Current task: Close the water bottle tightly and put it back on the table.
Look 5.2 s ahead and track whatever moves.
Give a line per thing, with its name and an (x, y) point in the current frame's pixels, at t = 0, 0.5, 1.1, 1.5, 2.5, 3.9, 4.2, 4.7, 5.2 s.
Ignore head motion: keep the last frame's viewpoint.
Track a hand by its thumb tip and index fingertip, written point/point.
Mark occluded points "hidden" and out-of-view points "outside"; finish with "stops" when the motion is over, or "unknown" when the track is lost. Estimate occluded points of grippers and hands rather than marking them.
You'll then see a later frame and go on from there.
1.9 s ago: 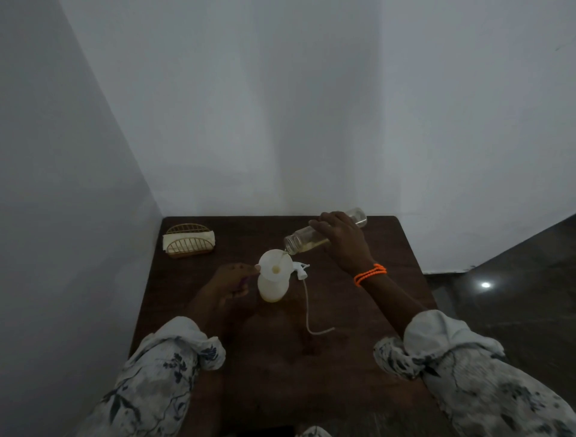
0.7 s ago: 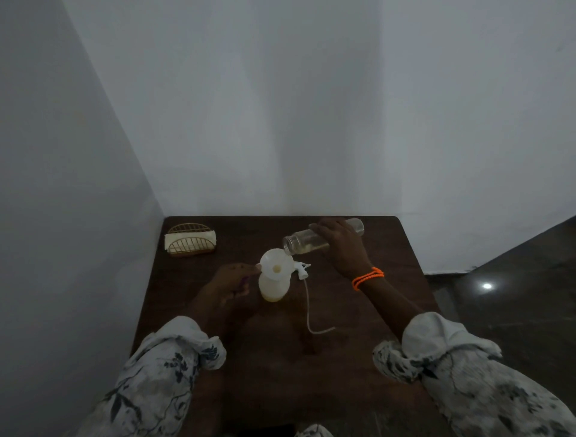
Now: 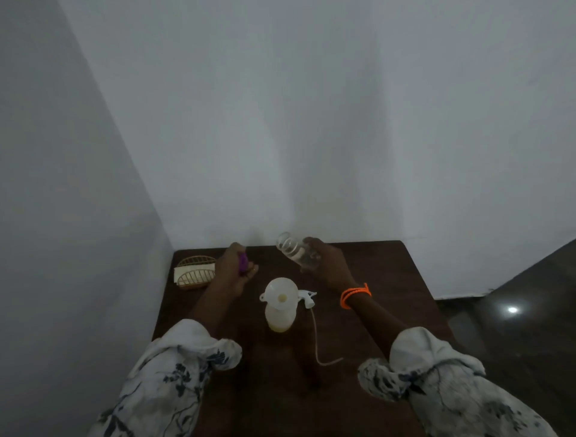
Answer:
clear water bottle: (304, 255) (296, 236) (298, 234) (300, 236) (302, 246) stops
purple bottle cap: (243, 262) (267, 210) (271, 212) (274, 211) (281, 211) (280, 202) (280, 202) (282, 208) (289, 201)
left hand: (246, 248)/(244, 252) (279, 213)/(270, 200) (279, 222)/(278, 202) (281, 223)/(282, 203) (283, 219)/(275, 199) (290, 206)/(279, 192) (292, 208)/(276, 194) (286, 218)/(282, 198) (283, 206)/(282, 200)
right hand: (301, 268)/(306, 244) (291, 252)/(297, 226) (291, 248)/(295, 219) (293, 251)/(296, 221) (295, 255)/(299, 226) (292, 251)/(300, 221) (290, 249)/(299, 222) (293, 253)/(300, 225) (294, 247)/(303, 219)

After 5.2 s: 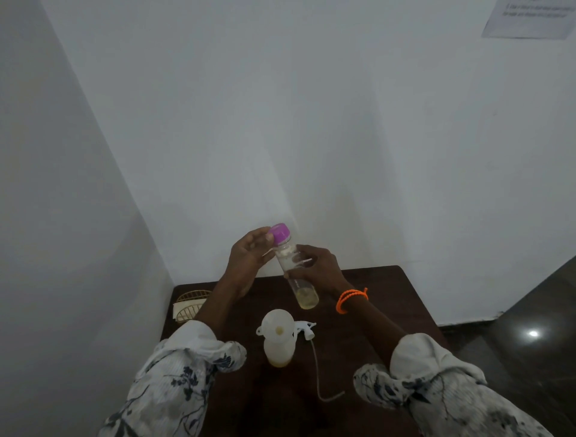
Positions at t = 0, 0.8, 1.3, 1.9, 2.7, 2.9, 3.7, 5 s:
clear water bottle: (295, 272) (298, 274) (298, 276) (297, 272) (295, 273) (295, 273) (293, 271) (255, 261)
purple bottle cap: (279, 233) (277, 237) (274, 241) (280, 234) (282, 235) (282, 233) (279, 234) (254, 234)
left hand: (273, 238)/(273, 232) (277, 242)/(274, 230) (277, 248)/(278, 231) (274, 236)/(264, 229) (269, 235)/(277, 232) (273, 236)/(274, 233) (261, 231)/(272, 234) (256, 254)/(248, 244)
right hand: (287, 277)/(294, 250) (289, 280)/(296, 251) (289, 283)/(294, 256) (288, 277)/(294, 251) (288, 275)/(291, 253) (288, 273)/(291, 252) (287, 273)/(289, 250) (250, 261)/(257, 244)

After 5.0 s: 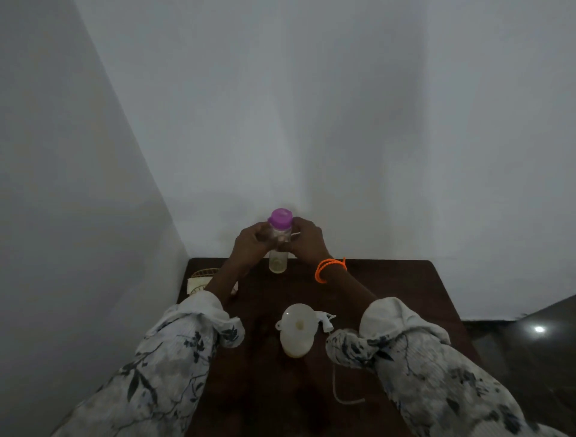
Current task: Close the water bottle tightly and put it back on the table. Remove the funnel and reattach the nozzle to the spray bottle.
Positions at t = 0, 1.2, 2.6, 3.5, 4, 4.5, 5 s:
clear water bottle: (279, 247) (266, 259) stops
purple bottle cap: (281, 218) (265, 239) stops
white plastic funnel: (299, 322) (299, 322) (299, 321) (302, 268) (294, 273) (288, 268) (288, 269)
left hand: (283, 242)/(274, 227) (258, 244)/(245, 240) (279, 328)/(280, 325) (290, 280)/(287, 275) (287, 285)/(284, 285) (286, 282)/(281, 283) (284, 285)/(280, 287)
right hand: (275, 248)/(283, 229) (272, 263)/(278, 244) (316, 315)/(315, 313) (318, 271)/(315, 269) (306, 274)/(305, 273) (299, 278)/(296, 271) (303, 280)/(302, 271)

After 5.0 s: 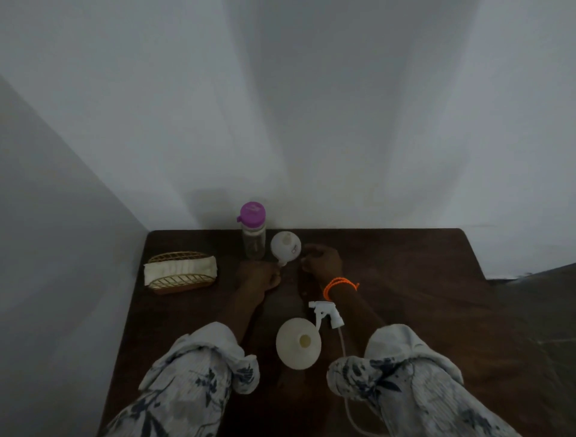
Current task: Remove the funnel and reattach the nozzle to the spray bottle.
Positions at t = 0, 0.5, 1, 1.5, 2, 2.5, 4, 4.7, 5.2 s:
translucent spray bottle: (298, 343) (298, 343) (299, 342) (295, 338) (297, 338) (311, 356) (301, 329) (326, 337) (331, 339)
white spray nozzle with tube: (327, 313) (327, 313) (327, 314) (345, 291) (439, 178) (452, 164) (310, 297) (356, 291) (359, 298)
left hand: (280, 268)/(274, 268) (268, 337)/(275, 307) (312, 382)/(288, 313) (311, 378)/(285, 321) (326, 392)/(290, 329) (337, 427)/(304, 343) (325, 385)/(279, 307) (364, 401)/(309, 321) (363, 401)/(311, 324)
right hand: (306, 263)/(304, 250) (333, 301)/(337, 302) (327, 328)/(347, 311) (344, 307)/(359, 302) (425, 204)/(439, 203) (439, 192)/(434, 186) (305, 343)/(347, 362) (347, 360)/(363, 347) (346, 369)/(374, 343)

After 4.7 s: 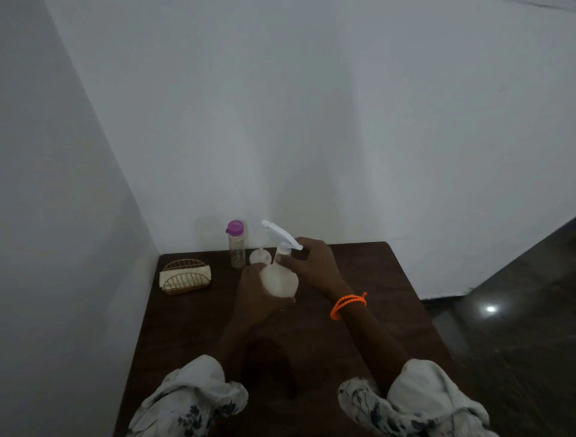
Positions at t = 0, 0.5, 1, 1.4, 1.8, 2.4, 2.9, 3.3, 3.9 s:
translucent spray bottle: (279, 282) (283, 287) (286, 289) (282, 291) (281, 294) (277, 296) (278, 295) (278, 290) (283, 311)
white spray nozzle with tube: (283, 236) (287, 243) (289, 244) (287, 246) (287, 249) (282, 250) (287, 251) (287, 240) (285, 263)
left hand: (296, 301)/(267, 267) (298, 307)/(269, 272) (301, 309)/(274, 275) (297, 311)/(270, 276) (295, 315)/(269, 279) (291, 315)/(266, 280) (293, 315)/(267, 280) (275, 313)/(248, 296) (305, 329)/(274, 300)
right hand: (277, 260)/(285, 257) (278, 267)/(294, 260) (285, 269)/(292, 258) (279, 267)/(290, 260) (276, 270)/(291, 265) (275, 272)/(280, 263) (276, 268)/(280, 263) (279, 263)/(279, 253) (276, 283)/(283, 277)

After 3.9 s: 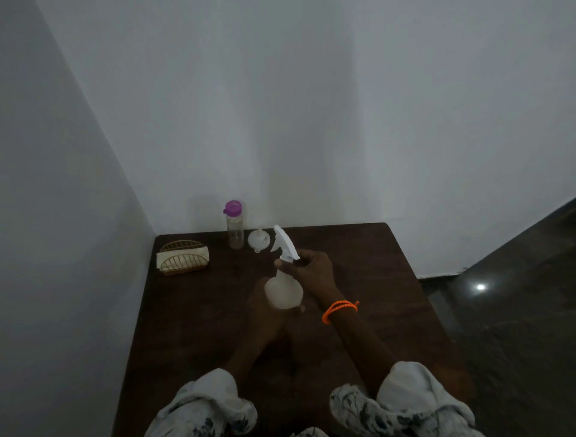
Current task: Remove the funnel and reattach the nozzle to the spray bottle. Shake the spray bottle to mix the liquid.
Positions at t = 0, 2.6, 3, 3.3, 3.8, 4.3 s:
translucent spray bottle: (284, 293) (298, 358) (296, 305) (294, 272) (295, 233) (294, 228)
white spray nozzle with tube: (285, 244) (289, 305) (294, 263) (292, 241) (296, 214) (296, 210)
right hand: (277, 265)/(283, 258) (276, 323)/(287, 320) (286, 287)/(296, 283) (289, 262)/(297, 251) (292, 230)/(298, 220) (293, 225)/(299, 214)

